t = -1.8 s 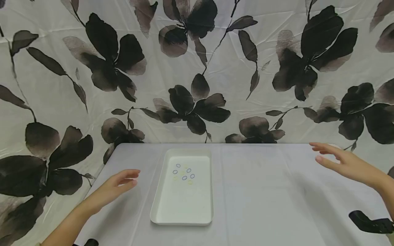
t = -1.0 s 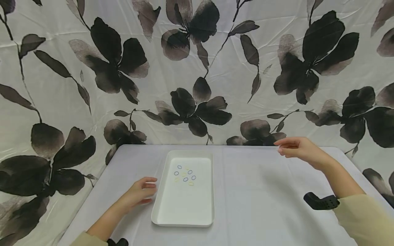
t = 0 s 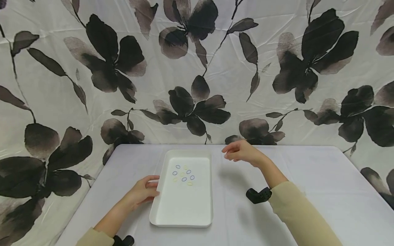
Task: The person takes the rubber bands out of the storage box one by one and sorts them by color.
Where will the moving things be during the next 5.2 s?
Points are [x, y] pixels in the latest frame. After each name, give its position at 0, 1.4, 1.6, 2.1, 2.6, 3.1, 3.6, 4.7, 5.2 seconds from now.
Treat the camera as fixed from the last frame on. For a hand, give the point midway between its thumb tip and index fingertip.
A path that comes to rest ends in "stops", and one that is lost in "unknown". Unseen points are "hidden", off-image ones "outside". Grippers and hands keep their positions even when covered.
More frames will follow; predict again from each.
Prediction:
blue rubber band: [192, 178] [192, 178] [192, 178] [191, 178] [191, 179] [188, 178] [187, 176] [203, 166] [212, 163]
right hand: [218, 154] [185, 172] [185, 175] [186, 177] [186, 177] [182, 175] [182, 173] [197, 163] [207, 161]

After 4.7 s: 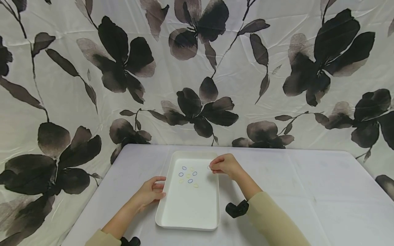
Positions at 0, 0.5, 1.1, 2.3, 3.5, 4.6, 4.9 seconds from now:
blue rubber band: [210, 168] [220, 166] [229, 167] [232, 176] stops
right hand: [204, 165] [214, 163] [223, 164] [227, 173] [222, 164] [197, 162] [191, 164]

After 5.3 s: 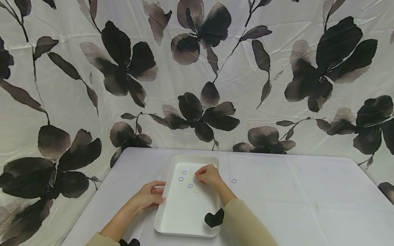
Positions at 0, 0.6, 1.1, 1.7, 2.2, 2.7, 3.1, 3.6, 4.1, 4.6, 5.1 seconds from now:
blue rubber band: [195, 178] [195, 178] [195, 179] [195, 179] [199, 176] [203, 175] [210, 175] [220, 175] [230, 174] [239, 176] [243, 179]
right hand: [190, 176] [190, 175] [190, 177] [191, 177] [195, 174] [199, 174] [204, 172] [215, 173] [224, 173] [233, 174] [236, 177]

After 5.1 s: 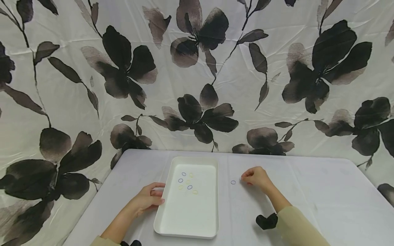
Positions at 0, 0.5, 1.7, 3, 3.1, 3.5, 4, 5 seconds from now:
right hand: [236, 178] [235, 180] [229, 170] [193, 172] [190, 175] [187, 182] [185, 184] [185, 185]

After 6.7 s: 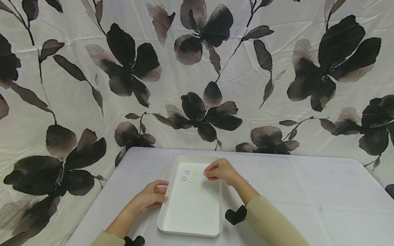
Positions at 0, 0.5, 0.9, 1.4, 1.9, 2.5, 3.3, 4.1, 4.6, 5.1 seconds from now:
blue rubber band: [204, 174] [211, 171] [217, 171] [223, 171] [228, 170] [237, 170] [247, 176] [252, 181] stops
right hand: [199, 172] [205, 170] [211, 169] [217, 169] [222, 169] [230, 169] [241, 175] [246, 180] [247, 179] [244, 173]

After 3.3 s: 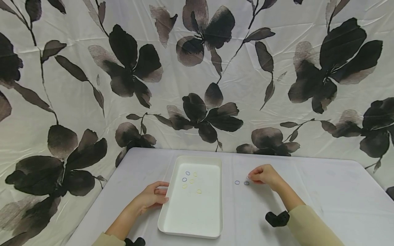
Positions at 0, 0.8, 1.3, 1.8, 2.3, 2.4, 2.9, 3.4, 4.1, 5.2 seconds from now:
blue rubber band: [248, 177] [253, 182] stops
right hand: [242, 177] [247, 182] [248, 181] [245, 175] [233, 169] [231, 168] [219, 167] [206, 171] [195, 185] [193, 190]

